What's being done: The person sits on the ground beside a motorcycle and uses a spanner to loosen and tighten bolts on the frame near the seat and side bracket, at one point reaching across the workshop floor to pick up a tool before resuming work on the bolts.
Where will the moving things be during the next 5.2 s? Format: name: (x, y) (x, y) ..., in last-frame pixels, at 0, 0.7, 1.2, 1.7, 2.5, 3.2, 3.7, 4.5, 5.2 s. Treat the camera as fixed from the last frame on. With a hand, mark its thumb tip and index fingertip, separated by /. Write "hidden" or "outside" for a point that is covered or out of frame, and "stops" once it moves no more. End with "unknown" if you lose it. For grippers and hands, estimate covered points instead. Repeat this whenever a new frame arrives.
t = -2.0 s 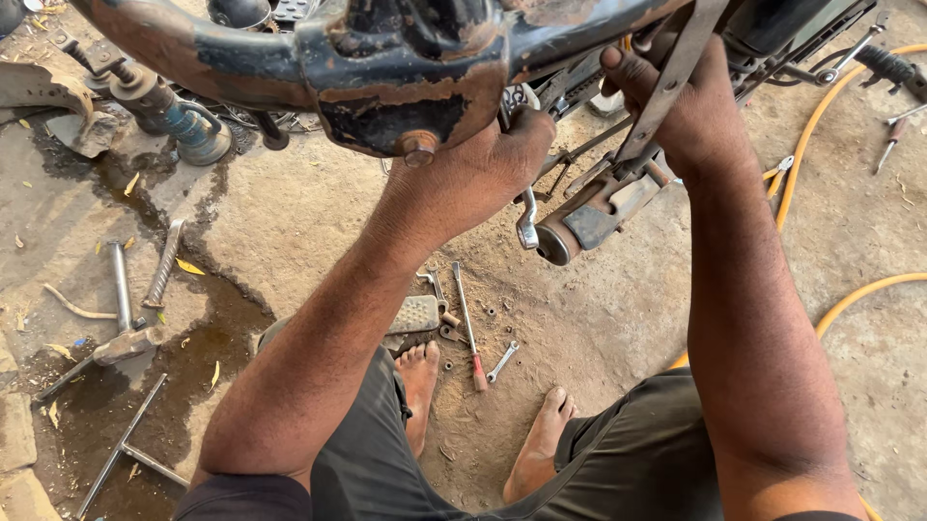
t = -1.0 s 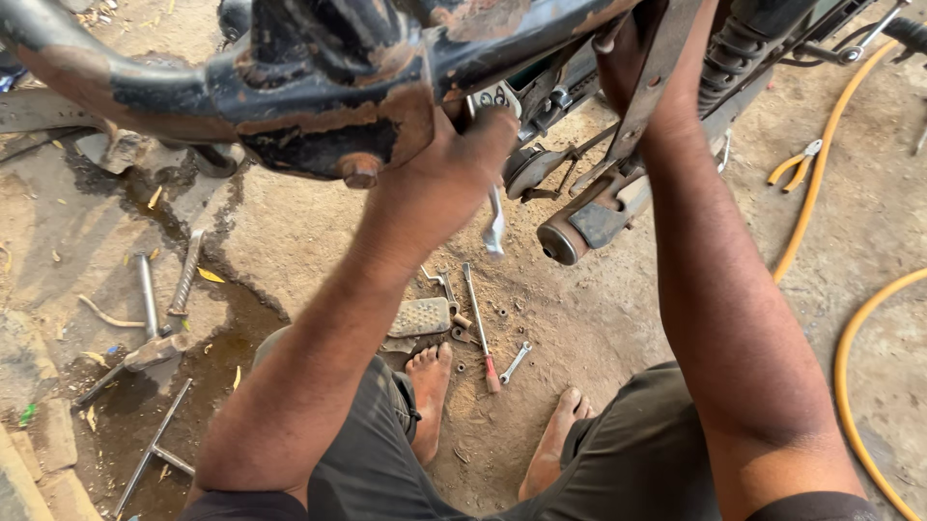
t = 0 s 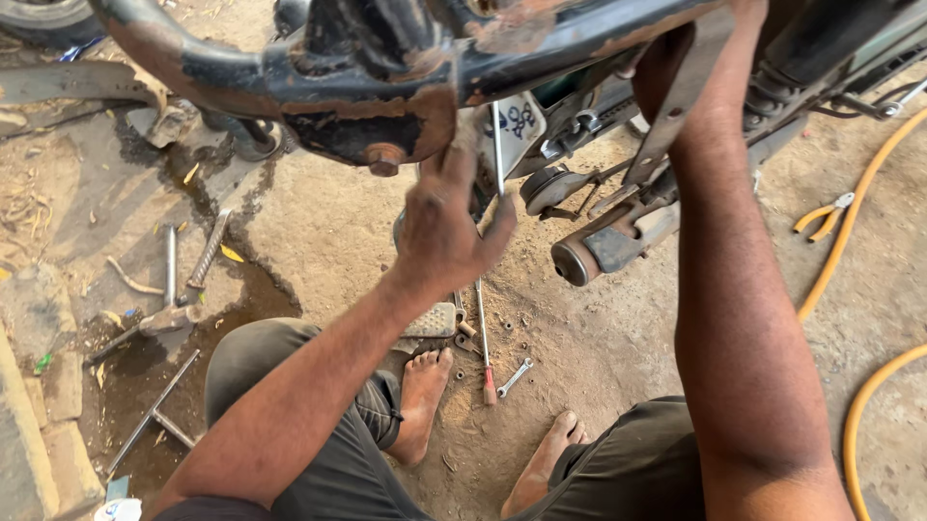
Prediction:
silver offset ring spanner: (498, 156) (441, 165) hidden hidden hidden (425, 219) (486, 176) (499, 205) (491, 196)
left hand: (511, 189)/(469, 103) (437, 188)/(428, 176) (384, 94)/(377, 91) (410, 113)/(399, 113) (389, 88)/(372, 96) (469, 82)/(487, 117) (481, 79)/(501, 118) (489, 132)/(488, 104) (461, 111)/(468, 101)
right hand: (668, 20)/(690, 3) (668, 25)/(682, 14) (669, 23)/(678, 16) (668, 22)/(672, 20) (669, 27)/(669, 29) (651, 14)/(663, 29) (642, 11)/(650, 17) (636, 29)/(659, 6) (641, 28)/(669, 4)

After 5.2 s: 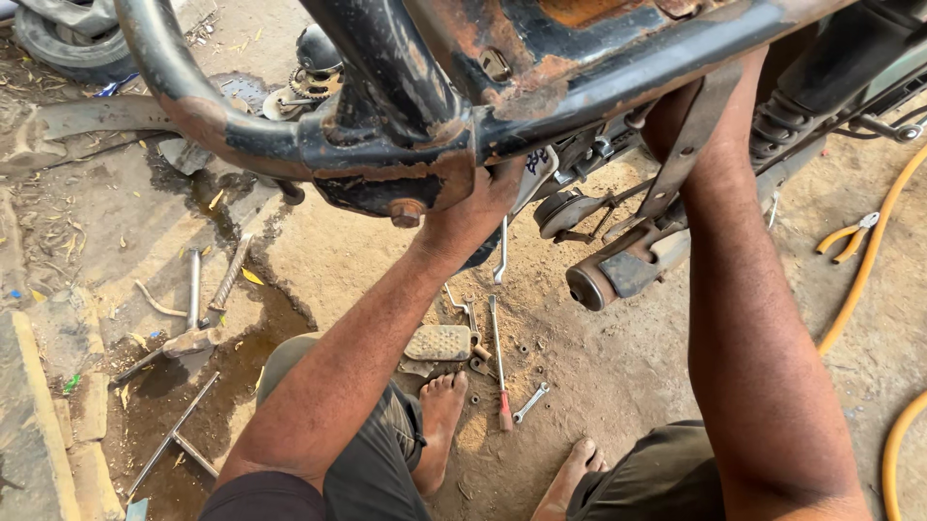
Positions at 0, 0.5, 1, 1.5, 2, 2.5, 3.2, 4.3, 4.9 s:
silver offset ring spanner: (505, 223) (484, 230) (499, 216) (534, 227) (510, 227) (486, 235) (538, 247) (497, 261) (481, 234)
left hand: (475, 142)/(482, 132) (474, 144)/(474, 137) (496, 148)/(494, 157) (483, 141)/(496, 134) (483, 152)/(487, 141) (472, 154)/(469, 163) (533, 171)/(529, 180) (513, 162)/(513, 155) (483, 138)/(478, 140)
right hand: (652, 60)/(679, 36) (638, 63)/(662, 44) (664, 69)/(683, 33) (661, 73)/(672, 58) (670, 51)/(678, 35) (711, 40)/(688, 18) (656, 66)/(667, 51) (655, 67)/(659, 70) (641, 52)/(646, 58)

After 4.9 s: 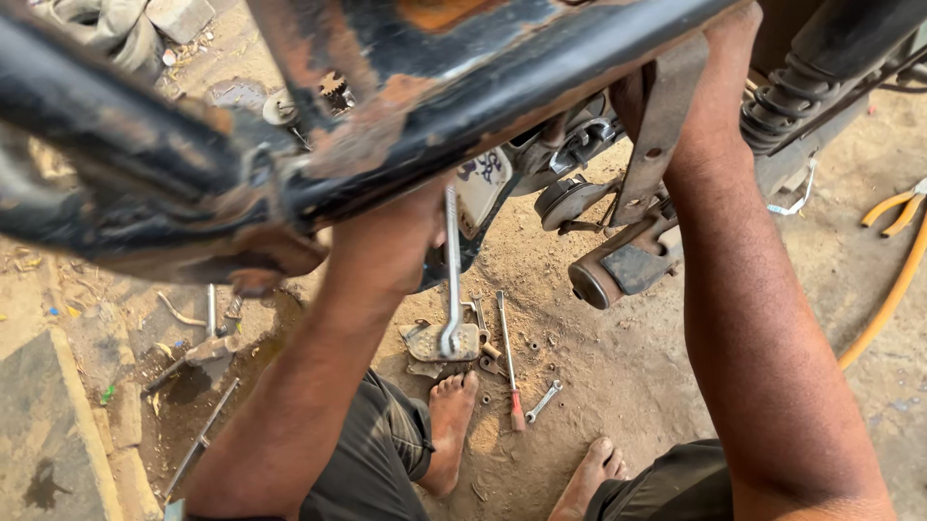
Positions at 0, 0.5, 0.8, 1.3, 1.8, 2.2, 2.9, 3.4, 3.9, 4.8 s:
silver offset ring spanner: (452, 246) (481, 246) (453, 246) (438, 235) (447, 248) (447, 267) (483, 267) (484, 270) (476, 227) hidden
left hand: (444, 141)/(441, 143) (474, 155)/(477, 147) (454, 144)/(451, 126) (441, 134)/(440, 144) (453, 143)/(458, 129) (457, 144)/(461, 139) (517, 165)/(528, 142) (522, 175)/(505, 177) (503, 142)/(494, 152) (465, 149)/(459, 132)
right hand: (628, 22)/(637, 28) (629, 34)/(636, 41) (625, 33)/(633, 41) (624, 41)/(631, 51) (616, 36)/(620, 46) (624, 52)/(639, 46) (689, 44)/(720, 5) unknown

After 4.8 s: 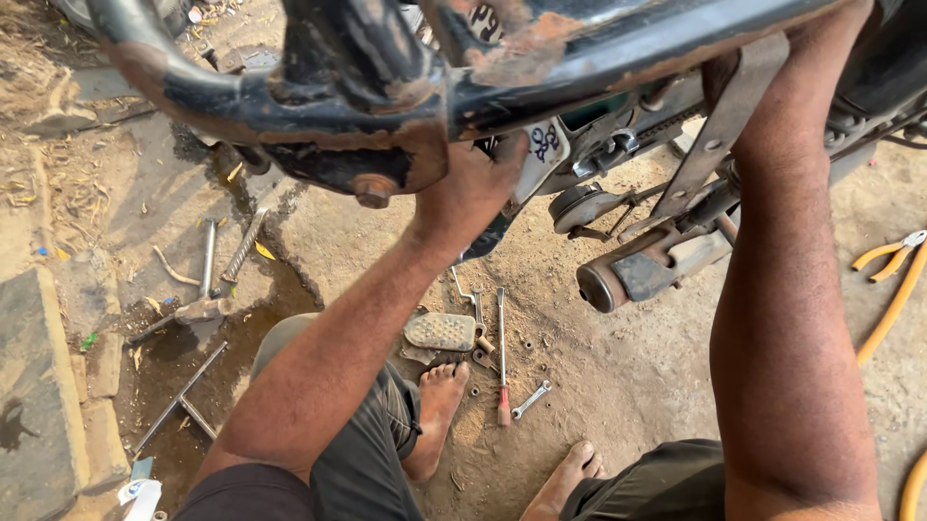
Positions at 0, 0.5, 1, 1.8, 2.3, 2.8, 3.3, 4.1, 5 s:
left hand: (501, 136)/(499, 119) (497, 117)/(498, 101) (490, 124)/(487, 108) (517, 119)/(515, 124) (488, 116)/(484, 111) (500, 112)/(500, 108) (499, 101)/(502, 93) (476, 94)/(470, 91) (492, 116)/(490, 113)
right hand: (757, 42)/outside (670, 44)/(695, 24) (698, 47)/(689, 68) (680, 68)/(668, 67) (682, 50)/(678, 63) (671, 57)/(662, 71) (658, 41)/(656, 55) (650, 48)/(651, 56) (640, 50)/(652, 44)

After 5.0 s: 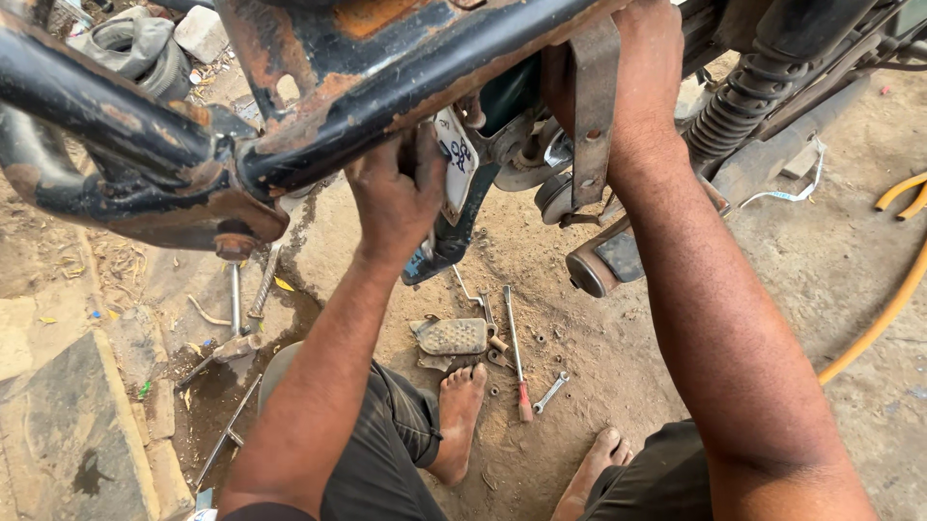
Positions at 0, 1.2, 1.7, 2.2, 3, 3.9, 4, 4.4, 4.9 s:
silver offset ring spanner: (430, 239) (432, 241) (378, 196) (389, 222) (395, 227) (433, 196) (426, 207) (342, 185) (349, 214)
left hand: (438, 129)/(435, 128) (418, 128)/(413, 141) (412, 134)/(404, 126) (419, 127)/(415, 129) (418, 144)/(413, 143) (426, 137)/(418, 150) (418, 138)/(415, 166) (379, 104)/(401, 95) (382, 116)/(403, 104)
right hand: (567, 39)/(576, 31) (554, 36)/(573, 3) (555, 30)/(576, 9) (557, 37)/(576, 25) (563, 34)/(583, 32) (586, 22)/(594, 7) (578, 27)/(584, 10) (577, 12)/(581, 14) (591, 13)/(591, 18)

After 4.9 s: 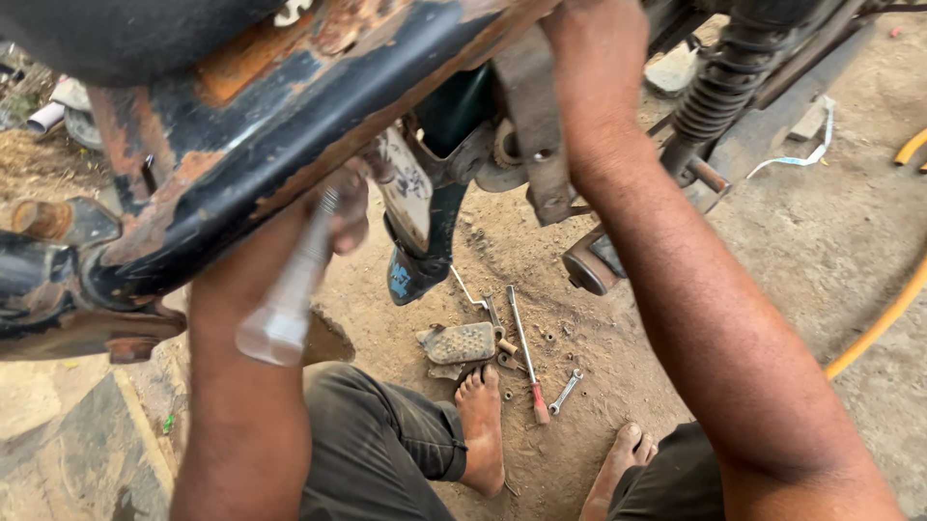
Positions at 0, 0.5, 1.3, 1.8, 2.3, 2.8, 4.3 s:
silver offset ring spanner: (307, 258) (414, 231) (306, 231) (324, 242) (343, 253) (433, 268) (401, 271)
left hand: (328, 149)/(351, 133) (399, 164)/(393, 137) (330, 158)/(347, 144) (385, 179)/(393, 184) (367, 171)/(368, 169) (408, 182)/(410, 196) (377, 159)/(381, 160)
right hand: outside/(557, 4) (536, 35)/(547, 12) (530, 20)/(536, 31) (539, 25)/(550, 38) (533, 9)/(543, 11) (551, 23)/(558, 24) (516, 71)/(541, 72)

